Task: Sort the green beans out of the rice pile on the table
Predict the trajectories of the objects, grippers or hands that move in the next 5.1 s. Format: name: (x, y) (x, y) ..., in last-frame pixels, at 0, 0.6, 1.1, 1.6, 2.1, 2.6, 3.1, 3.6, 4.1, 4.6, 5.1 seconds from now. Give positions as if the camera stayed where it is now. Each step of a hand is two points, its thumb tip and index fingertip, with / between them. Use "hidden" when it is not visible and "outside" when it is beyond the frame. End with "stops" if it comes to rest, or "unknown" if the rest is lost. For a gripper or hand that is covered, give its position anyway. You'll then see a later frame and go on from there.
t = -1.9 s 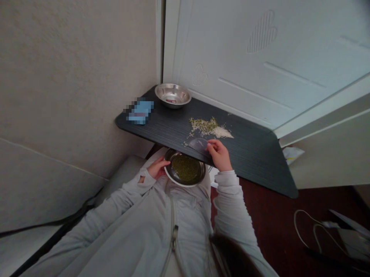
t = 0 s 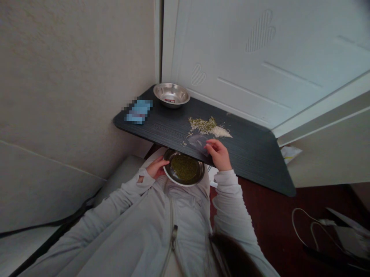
clear plastic protractor: (198, 142) (194, 146) (192, 140) (194, 142) (192, 143) (193, 145) (195, 142) (189, 143) (191, 143) (197, 146) (208, 146)
right hand: (208, 146)/(207, 142) (204, 148)/(202, 146) (202, 142)/(201, 136) (204, 143)/(202, 138) (201, 144)/(200, 140) (202, 145)/(201, 141) (205, 142)/(202, 139) (199, 146)/(198, 141) (198, 148)/(197, 145) (204, 150)/(203, 147) (213, 149)/(213, 148)

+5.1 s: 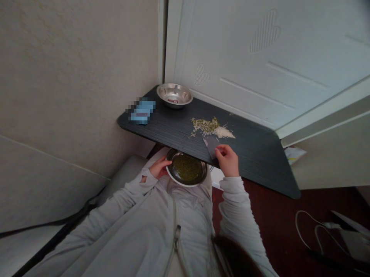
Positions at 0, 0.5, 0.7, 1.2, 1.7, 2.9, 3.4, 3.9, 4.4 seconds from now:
clear plastic protractor: (212, 146) (222, 143) (224, 142) (225, 139) (228, 133) (189, 146) (190, 147) (204, 132) (199, 133)
right hand: (217, 150)/(217, 148) (227, 146)/(227, 145) (230, 145)/(230, 144) (229, 144)/(230, 140) (234, 135)/(235, 132) (198, 145)/(195, 142) (199, 146)/(197, 143) (212, 134)/(212, 131) (208, 135)/(207, 131)

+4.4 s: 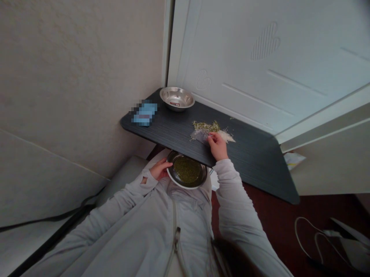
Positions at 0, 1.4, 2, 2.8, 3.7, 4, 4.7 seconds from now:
clear plastic protractor: (201, 136) (201, 146) (200, 147) (198, 148) (205, 146) (202, 146) (200, 150)
right hand: (209, 138)/(208, 135) (209, 146)/(207, 144) (209, 147)/(207, 144) (207, 148)/(204, 145) (212, 146)/(210, 145) (212, 145)/(210, 144) (209, 148)/(207, 147)

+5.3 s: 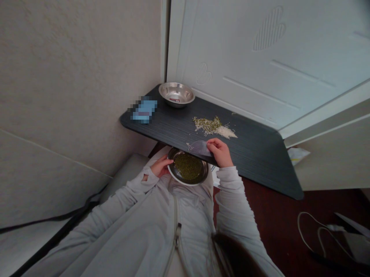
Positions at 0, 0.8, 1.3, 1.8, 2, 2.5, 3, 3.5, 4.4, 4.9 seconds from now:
clear plastic protractor: (199, 148) (201, 139) (204, 130) (200, 133) (199, 135) (197, 137) (197, 137) (200, 135) (212, 136) (204, 138)
right hand: (208, 145)/(207, 145) (211, 141)/(210, 139) (213, 131)/(212, 129) (208, 132)/(205, 130) (206, 133)/(204, 131) (205, 135)/(202, 133) (206, 135)/(204, 133) (210, 134)/(208, 132) (222, 136)/(220, 134) (213, 139)/(211, 136)

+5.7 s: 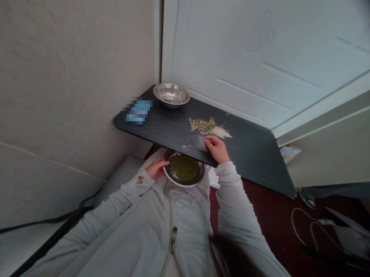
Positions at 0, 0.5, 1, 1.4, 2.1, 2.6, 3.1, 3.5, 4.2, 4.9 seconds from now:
clear plastic protractor: (197, 142) (198, 142) (198, 143) (198, 143) (198, 143) (198, 143) (196, 146) (195, 144) (182, 145) (194, 145)

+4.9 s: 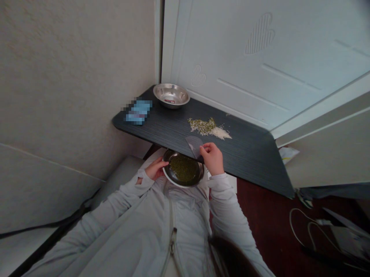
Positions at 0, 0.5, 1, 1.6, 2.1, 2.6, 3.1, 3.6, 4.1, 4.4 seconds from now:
clear plastic protractor: (194, 146) (203, 146) (218, 140) (224, 132) (211, 133) (204, 136) (222, 147) (214, 152) (219, 156) (216, 154)
right hand: (201, 147)/(202, 148) (210, 147)/(211, 149) (224, 143)/(225, 144) (231, 134)/(232, 134) (217, 133)/(217, 133) (212, 136)/(211, 136) (231, 146)/(231, 147) (223, 151)/(222, 152) (227, 155)/(226, 156) (226, 156)/(225, 155)

